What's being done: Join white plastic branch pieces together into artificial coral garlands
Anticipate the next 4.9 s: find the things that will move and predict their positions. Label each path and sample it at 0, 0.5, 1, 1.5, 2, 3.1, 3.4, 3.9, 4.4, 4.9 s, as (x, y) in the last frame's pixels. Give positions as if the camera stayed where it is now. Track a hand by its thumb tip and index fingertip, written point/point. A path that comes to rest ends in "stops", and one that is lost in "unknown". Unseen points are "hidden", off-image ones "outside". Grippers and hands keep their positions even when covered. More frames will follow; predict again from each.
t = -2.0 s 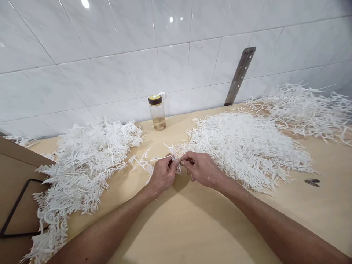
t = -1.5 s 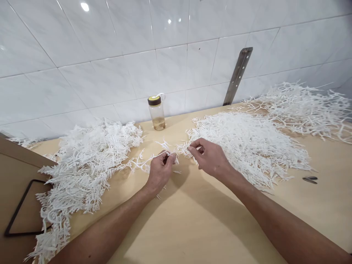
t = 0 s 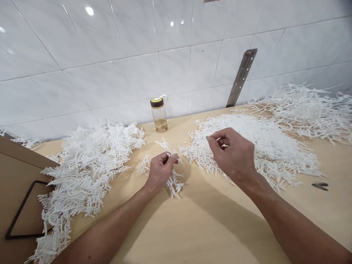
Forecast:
white plastic branch cluster: (169, 173) (170, 177) (161, 168) (168, 168) (171, 161) (177, 161) (154, 147) (159, 153) (172, 161) (177, 163)
left hand: (178, 154)/(176, 164) (178, 156)/(174, 168) (170, 152)/(169, 161) (179, 156)/(176, 167) (188, 163)/(185, 174) (177, 151)/(175, 161) (155, 137)/(155, 145) (165, 145)/(160, 148) (176, 155)/(174, 154) (180, 157)/(176, 157)
right hand: (210, 138)/(212, 141) (180, 163)/(183, 166) (176, 184)/(178, 194) (233, 150)/(227, 150) (198, 152)/(197, 151) (185, 134)/(188, 142) (183, 125)/(184, 134) (191, 157)/(184, 157) (187, 148)/(186, 152) (186, 153)/(185, 158)

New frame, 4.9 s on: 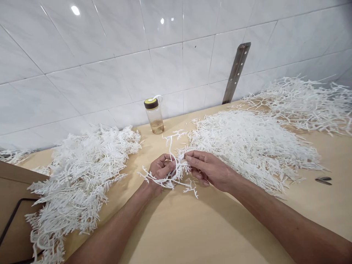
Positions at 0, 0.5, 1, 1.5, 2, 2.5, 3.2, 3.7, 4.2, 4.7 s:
white plastic branch cluster: (176, 169) (174, 171) (175, 172) (175, 173) (177, 179) (176, 174) (181, 168) (178, 169) (175, 183) (176, 170)
left hand: (179, 162)/(175, 161) (179, 164)/(173, 165) (180, 164)/(172, 165) (180, 162)/(174, 165) (183, 165)/(176, 167) (177, 159)/(173, 166) (183, 165)/(177, 169) (169, 165)/(165, 167) (168, 174)/(171, 169) (182, 174)/(178, 170)
right hand: (186, 158)/(185, 162) (186, 157)/(191, 168) (184, 170)/(179, 167) (187, 165)/(185, 166) (182, 172)/(181, 171) (184, 163)/(186, 166) (184, 161)/(186, 158) (186, 158)/(187, 158) (179, 166)/(179, 167) (181, 163)/(180, 162)

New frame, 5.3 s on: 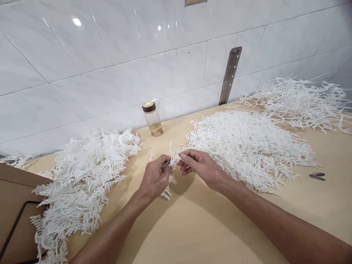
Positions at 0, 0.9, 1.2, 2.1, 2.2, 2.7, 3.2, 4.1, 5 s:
white plastic branch cluster: (172, 169) (167, 178) (165, 178) (172, 178) (171, 178) (175, 171) (171, 175) (171, 169) (174, 169)
left hand: (170, 166)/(174, 165) (178, 164)/(171, 169) (174, 161)/(171, 166) (181, 165)/(177, 165) (179, 163)/(177, 165) (175, 170)/(178, 165) (176, 161)/(173, 165) (168, 165)/(174, 163) (172, 169)/(170, 176)
right hand: (180, 155)/(179, 161) (178, 166)/(178, 165) (179, 162)/(178, 161) (176, 166)/(177, 161) (176, 167)/(177, 161) (180, 167)/(182, 164) (178, 161)/(178, 161) (179, 161)/(179, 167) (186, 158)/(183, 162)

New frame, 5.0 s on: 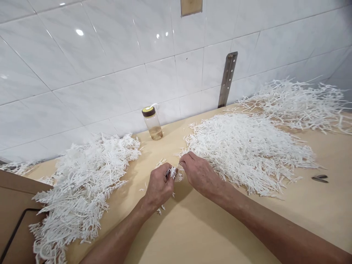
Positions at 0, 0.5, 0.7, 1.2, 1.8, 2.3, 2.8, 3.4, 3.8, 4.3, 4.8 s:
white plastic branch cluster: (174, 174) (171, 172) (173, 173) (176, 176) (171, 175) (175, 176) (173, 179) (171, 180) (172, 180) (173, 180) (171, 182)
left hand: (173, 173)/(171, 180) (165, 172)/(172, 170) (166, 173)/(174, 170) (168, 177)/(176, 178) (167, 174)/(175, 171) (169, 176)/(177, 174) (172, 172)/(176, 173) (173, 170)/(174, 172) (173, 173)/(174, 175) stops
right hand: (186, 162)/(183, 166) (182, 163)/(179, 162) (182, 164)/(178, 165) (190, 159)/(188, 165) (181, 166)/(181, 169) (184, 168)/(183, 174) (202, 148)/(202, 150) (179, 170)/(180, 171) (176, 173)/(178, 175) (182, 168)/(185, 172) (176, 174)/(176, 179)

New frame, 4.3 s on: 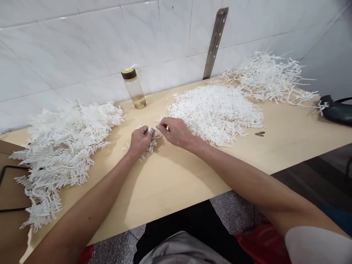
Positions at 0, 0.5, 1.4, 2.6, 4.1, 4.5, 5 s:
left hand: (152, 132)/(150, 137) (152, 133)/(151, 137) (151, 131)/(152, 136) (147, 139)/(150, 139) (149, 132)/(151, 133) stops
right hand: (159, 127)/(162, 131) (153, 131)/(153, 136) (154, 127)/(155, 133) (152, 132)/(154, 135) (151, 132)/(155, 136) (153, 131)/(155, 138) (155, 131)/(155, 137)

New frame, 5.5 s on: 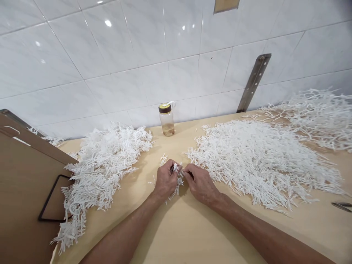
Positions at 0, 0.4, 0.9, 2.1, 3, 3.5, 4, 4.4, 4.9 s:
white plastic branch cluster: (178, 176) (170, 170) (176, 174) (184, 181) (180, 177) stops
left hand: (181, 167)/(180, 171) (171, 160)/(169, 164) (179, 164)/(177, 167) (179, 173)/(185, 170) (175, 174)/(180, 173) (178, 170)/(180, 171) (178, 169)/(181, 169) (181, 168)/(182, 169) (179, 170)/(179, 174)
right hand: (185, 171)/(187, 178) (187, 171)/(187, 177) (191, 164)/(191, 166) (188, 173)/(186, 178) (186, 174)/(189, 181) (186, 173)/(186, 180) (185, 170)/(186, 176) (188, 170)/(187, 174) (186, 172)/(186, 178)

